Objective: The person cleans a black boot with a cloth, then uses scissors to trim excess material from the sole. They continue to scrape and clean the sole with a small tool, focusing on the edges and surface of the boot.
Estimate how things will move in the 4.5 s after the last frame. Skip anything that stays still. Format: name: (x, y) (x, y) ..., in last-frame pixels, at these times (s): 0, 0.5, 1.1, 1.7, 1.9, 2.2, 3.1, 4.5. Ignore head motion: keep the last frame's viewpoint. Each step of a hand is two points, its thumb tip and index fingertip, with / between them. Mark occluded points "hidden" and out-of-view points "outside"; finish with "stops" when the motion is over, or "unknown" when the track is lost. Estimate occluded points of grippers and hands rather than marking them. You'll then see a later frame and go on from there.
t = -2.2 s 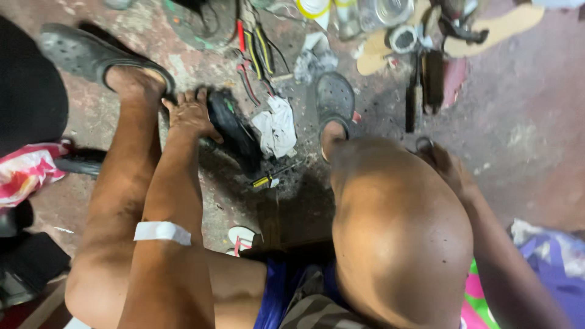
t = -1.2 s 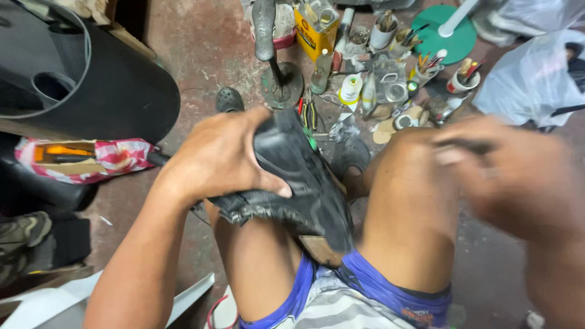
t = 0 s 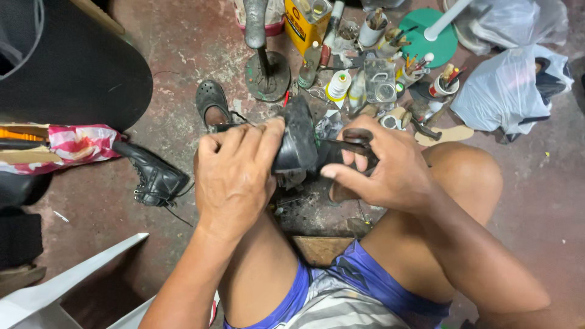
black leather lace-up boot: (288, 144) (284, 148) (326, 129) (281, 150) (288, 153) (297, 150) (306, 150) (310, 151)
dark metal scissors: (352, 146) (359, 146) (356, 147) (353, 148) (355, 150) (420, 139) (391, 176) (401, 179)
left hand: (269, 166)/(275, 118) (264, 150)/(277, 125) (317, 142)/(318, 104) (266, 157)/(285, 132) (269, 160)/(283, 134) (287, 166)/(294, 140) (302, 174)/(309, 153) (301, 172)/(309, 150)
right hand: (332, 169)/(347, 145) (324, 153)/(333, 140) (311, 137)/(322, 108) (330, 161)/(338, 144) (323, 158)/(333, 143) (389, 147)/(406, 129) (344, 184)/(358, 176) (339, 179)/(354, 172)

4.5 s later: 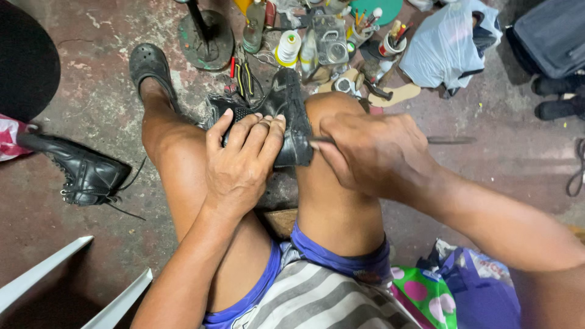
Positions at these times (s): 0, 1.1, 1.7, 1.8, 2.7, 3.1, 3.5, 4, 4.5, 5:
dark metal scissors: (384, 140) (378, 136) (376, 144) (378, 135) (374, 130) (372, 133) stops
left hand: (273, 142)/(280, 115) (273, 144)/(282, 120) (274, 140)/(282, 114) (273, 140)/(281, 114) (270, 129)/(282, 107) (275, 144)/(278, 106) (273, 146)/(276, 110) (276, 148)/(278, 106) (274, 146)/(276, 106) (278, 143)/(277, 100)
right hand: (317, 146)/(333, 137) (318, 146)/(332, 134) (316, 161)/(325, 149) (320, 156)/(329, 145) (322, 130)/(339, 124) (314, 136)/(330, 129) (313, 140)/(327, 131) (313, 139)/(330, 130) (314, 138)/(329, 126) (314, 144)/(331, 134)

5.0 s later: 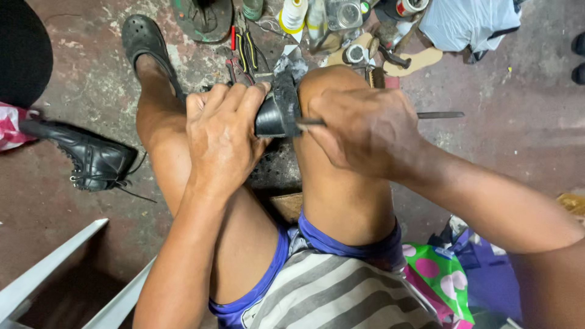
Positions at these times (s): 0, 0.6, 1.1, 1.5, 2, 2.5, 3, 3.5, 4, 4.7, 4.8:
black leather lace-up boot: (275, 108) (276, 108) (273, 106) (271, 104) (269, 101) (270, 99) (271, 97) (252, 91) (250, 136) (239, 95) (244, 92)
dark metal scissors: (375, 118) (373, 117) (376, 114) (371, 109) (366, 116) (370, 105) (372, 103) (409, 38) (281, 86) (301, 117) (312, 83)
left hand: (272, 130)/(266, 83) (273, 127)/(268, 86) (275, 127)/(264, 86) (275, 126)/(262, 91) (270, 121)/(256, 85) (271, 122)/(258, 82) (268, 116)/(257, 78) (259, 111)/(230, 49) (247, 143)/(231, 87) (244, 125)/(228, 69) (237, 122)/(231, 69)
right hand: (309, 130)/(327, 119) (314, 130)/(327, 115) (311, 124)/(326, 112) (306, 124)/(323, 109) (304, 130)/(319, 117) (307, 122)/(319, 111) (317, 122)/(322, 115) (372, 48)/(402, 44) (260, 117)/(274, 84) (297, 151)/(302, 143) (287, 106)/(305, 102)

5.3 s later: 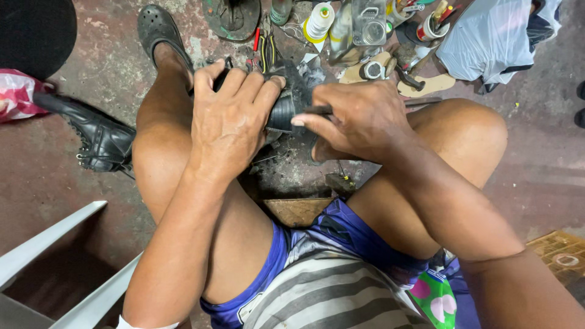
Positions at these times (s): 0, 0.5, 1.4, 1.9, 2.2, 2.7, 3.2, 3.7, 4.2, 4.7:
black leather lace-up boot: (283, 102) (247, 91) (234, 100) (236, 100) (233, 100) (231, 94) (230, 90) (228, 93) (231, 93) (233, 101)
dark metal scissors: (352, 107) (319, 111) (343, 128) (346, 134) (349, 134) (354, 135) (351, 126) (344, 132) (334, 139) (334, 132)
left hand: (264, 112)/(278, 80) (244, 119)/(250, 95) (240, 129)/(244, 99) (232, 127)/(239, 96) (227, 123)/(236, 94) (229, 123)/(237, 93) (224, 123)/(233, 93) (224, 119)/(228, 91) (212, 108)/(223, 76) (210, 110)/(223, 80)
right hand: (299, 127)/(325, 110) (283, 160)/(303, 116) (294, 136)/(305, 128) (297, 144)/(306, 134) (294, 141)/(301, 129) (298, 144)/(300, 127) (302, 127)/(306, 113) (284, 141)/(295, 132) (281, 151)/(285, 134) (287, 141)/(287, 122)

